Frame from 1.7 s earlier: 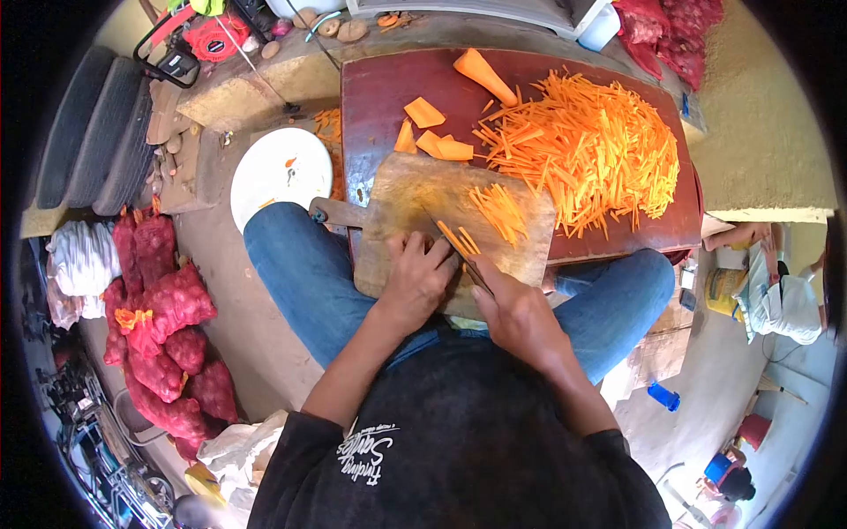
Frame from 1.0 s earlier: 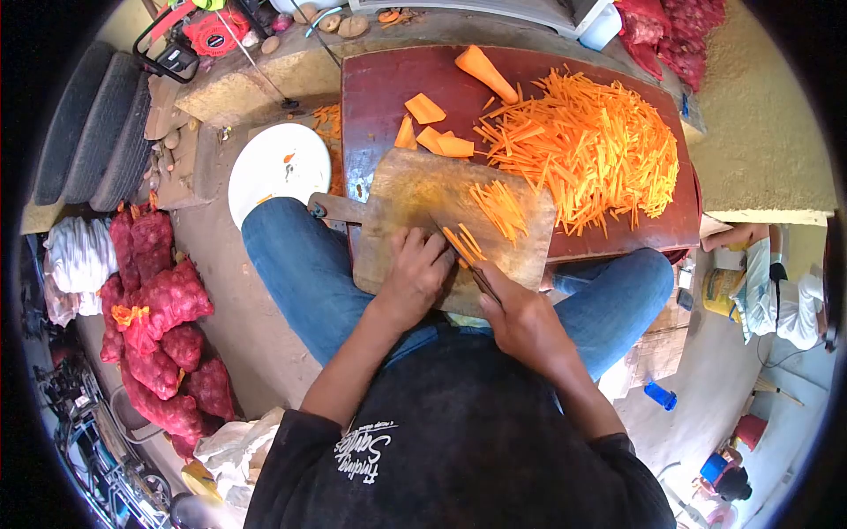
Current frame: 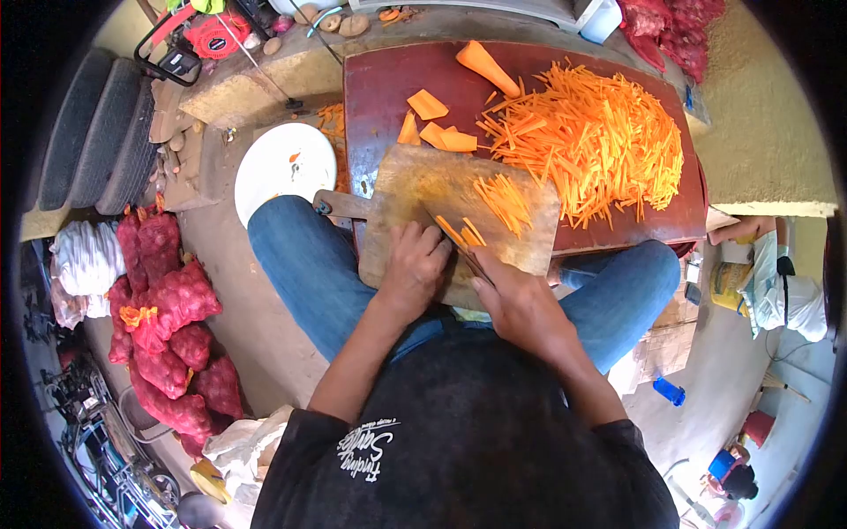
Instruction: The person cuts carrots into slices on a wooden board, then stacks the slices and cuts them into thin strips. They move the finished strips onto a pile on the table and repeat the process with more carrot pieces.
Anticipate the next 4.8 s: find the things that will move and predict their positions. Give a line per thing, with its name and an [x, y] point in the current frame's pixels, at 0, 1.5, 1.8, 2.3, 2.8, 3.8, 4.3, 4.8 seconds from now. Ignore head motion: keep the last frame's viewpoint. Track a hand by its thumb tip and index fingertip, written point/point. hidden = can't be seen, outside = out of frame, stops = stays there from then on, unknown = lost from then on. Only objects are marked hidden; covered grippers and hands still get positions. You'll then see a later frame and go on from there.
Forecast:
cleaver with patterned blade and wooden handle: [458, 247] [466, 259] [454, 242] [465, 254] [462, 251] [509, 225] [484, 249] [501, 249]
left hand: [448, 256]/[451, 244] [437, 258]/[443, 244] [439, 256]/[445, 242] [438, 256]/[443, 242] [442, 252]/[445, 241] [446, 241]/[447, 233] [475, 215]/[473, 184] [483, 179]/[485, 142]
right hand: [476, 284]/[476, 247] [483, 294]/[480, 260] [472, 278]/[471, 242] [486, 292]/[481, 259] [479, 287]/[478, 253] [526, 257]/[525, 227] [505, 299]/[503, 262] [514, 297]/[516, 261]

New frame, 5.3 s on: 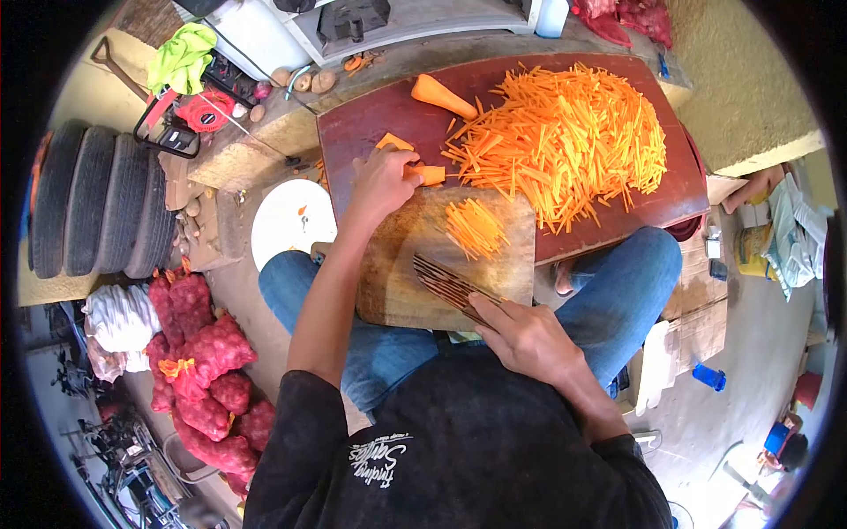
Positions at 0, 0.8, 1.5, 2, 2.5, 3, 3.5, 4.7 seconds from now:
cleaver with patterned blade and wooden handle: [461, 291] [469, 274] [462, 294] [440, 271] [454, 287] [453, 289] [441, 276] [428, 273]
flat rectangular carrot slice: [426, 175] [432, 250] [435, 265] [431, 266] stops
left hand: [419, 181]/[415, 162] [450, 283]/[445, 264] [443, 286]/[443, 269] [439, 282]/[440, 266] [437, 285]/[438, 270] [436, 284]/[436, 270] [435, 282]/[435, 272] [428, 288]/[429, 274]
right hand: [478, 333]/[476, 297] [493, 306]/[488, 277] [486, 336]/[485, 300] [464, 305]/[460, 267] [471, 318]/[465, 281] [471, 321]/[464, 286] [462, 310]/[456, 278] [450, 305]/[444, 268]

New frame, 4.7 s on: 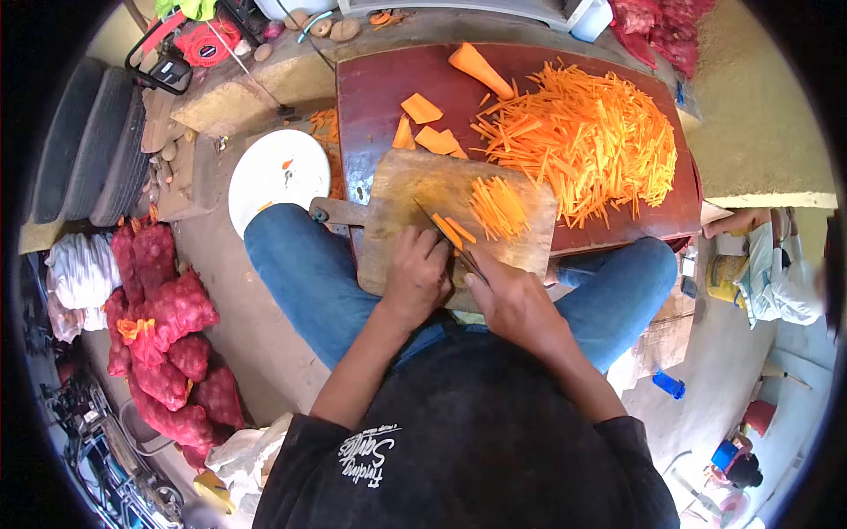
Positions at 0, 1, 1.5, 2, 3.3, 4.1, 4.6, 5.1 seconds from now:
cleaver with patterned blade and wooden handle: [454, 247] [460, 264] [458, 255] [467, 259] [482, 262] [475, 269] [479, 270] [456, 261]
left hand: [442, 263]/[448, 248] [443, 264]/[445, 249] [440, 263]/[441, 251] [438, 261]/[437, 253] [478, 243]/[475, 196] [434, 163]/[425, 141] [440, 139]/[433, 120] [443, 143]/[437, 129]
right hand: [474, 284]/[473, 244] [477, 295]/[475, 261] [473, 292]/[474, 256] [479, 297]/[478, 265] [509, 313]/[516, 286] [501, 321]/[505, 292] [495, 323]/[505, 285] [462, 310]/[462, 273]

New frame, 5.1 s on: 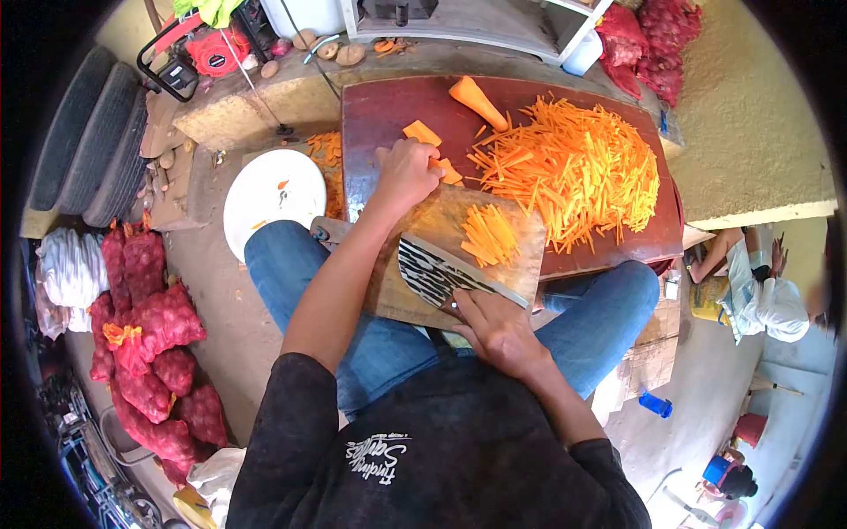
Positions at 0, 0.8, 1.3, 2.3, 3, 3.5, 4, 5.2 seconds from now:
cleaver with patterned blade and wooden handle: [450, 284] [448, 281] [448, 281] [448, 281] [448, 281] [448, 281] [448, 281] [485, 287]
broad flat carrot slice: [438, 167] [438, 167] [438, 167] [438, 167] [438, 167] [438, 167] [444, 168] [437, 262]
left hand: [441, 172]/[436, 157] [443, 172]/[431, 165] [447, 177]/[430, 166] [447, 176]/[433, 168] [446, 173]/[432, 168] [444, 173]/[433, 168] [442, 172]/[437, 168] [423, 268]/[425, 256]
right hand: [456, 330]/[458, 293] [626, 211]/[577, 166] [622, 208]/[577, 166] [609, 211]/[576, 170] [605, 212]/[569, 172] [598, 212]/[563, 174] [593, 211]/[558, 176] [511, 330]/[510, 291]

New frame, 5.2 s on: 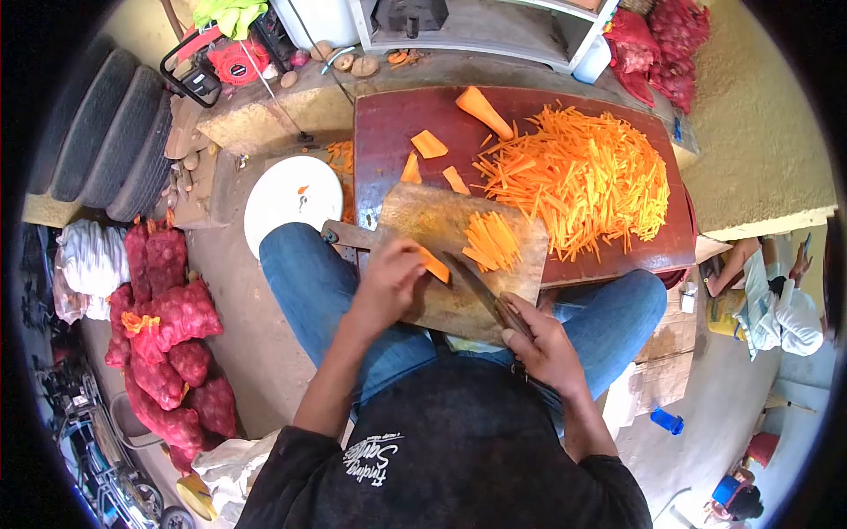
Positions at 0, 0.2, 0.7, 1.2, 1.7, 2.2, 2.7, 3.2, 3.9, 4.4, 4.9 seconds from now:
cleaver with patterned blade and wooden handle: [486, 292] [481, 292] [485, 295] [465, 274] [459, 272] [470, 290] [469, 294] [455, 278] [466, 291] [454, 279] [456, 282]
broad flat carrot slice: [433, 264] [443, 270] [453, 272] [452, 273] [451, 274] [450, 275] [448, 276] stops
left hand: [423, 270]/[424, 259] [435, 284]/[436, 271] [440, 291]/[448, 270] [439, 291]/[451, 267] [439, 289]/[449, 269] [437, 290]/[445, 272] [436, 291]/[443, 273] [436, 288]/[441, 275] [437, 291]/[440, 280] [434, 295]/[438, 280] [434, 288]/[436, 277]
right hand: [506, 334]/[507, 296] [497, 330]/[498, 294] [497, 332]/[501, 295] [478, 309]/[479, 268] [475, 312]/[474, 270] [480, 324]/[479, 284] [475, 325]/[475, 288] [466, 311]/[466, 276] [474, 321]/[470, 289] [463, 309]/[464, 272] [462, 312]/[464, 273]

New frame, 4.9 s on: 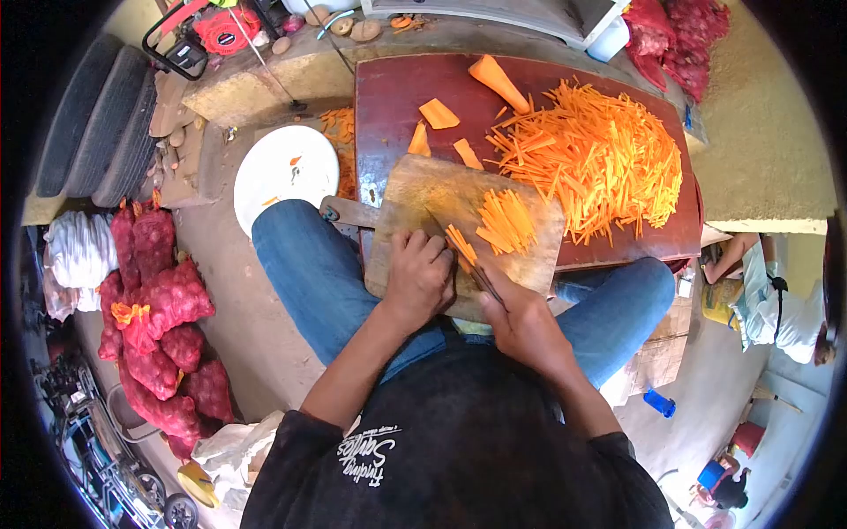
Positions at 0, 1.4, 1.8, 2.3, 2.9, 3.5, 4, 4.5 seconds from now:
cleaver with patterned blade and wooden handle: [468, 264] [476, 276] [464, 263] [483, 270] [519, 228] [531, 222] [505, 252] [503, 260]
small bunch of carrot strips: [507, 221] [507, 221] [507, 221] [507, 221] [517, 207] hidden hidden hidden
left hand: [445, 271]/[448, 260] [449, 263]/[448, 257] [449, 267]/[446, 259] [442, 254]/[437, 256] [456, 252]/[452, 246] [485, 219]/[478, 212] [478, 225]/[471, 190] [482, 205]/[487, 168]
right hand: [479, 300]/[482, 259] [493, 311]/[488, 275] [477, 295]/[476, 263] [501, 303]/[497, 271] [542, 266]/[538, 232] [559, 254]/[542, 227] [523, 302]/[523, 268] [517, 307]/[524, 275]

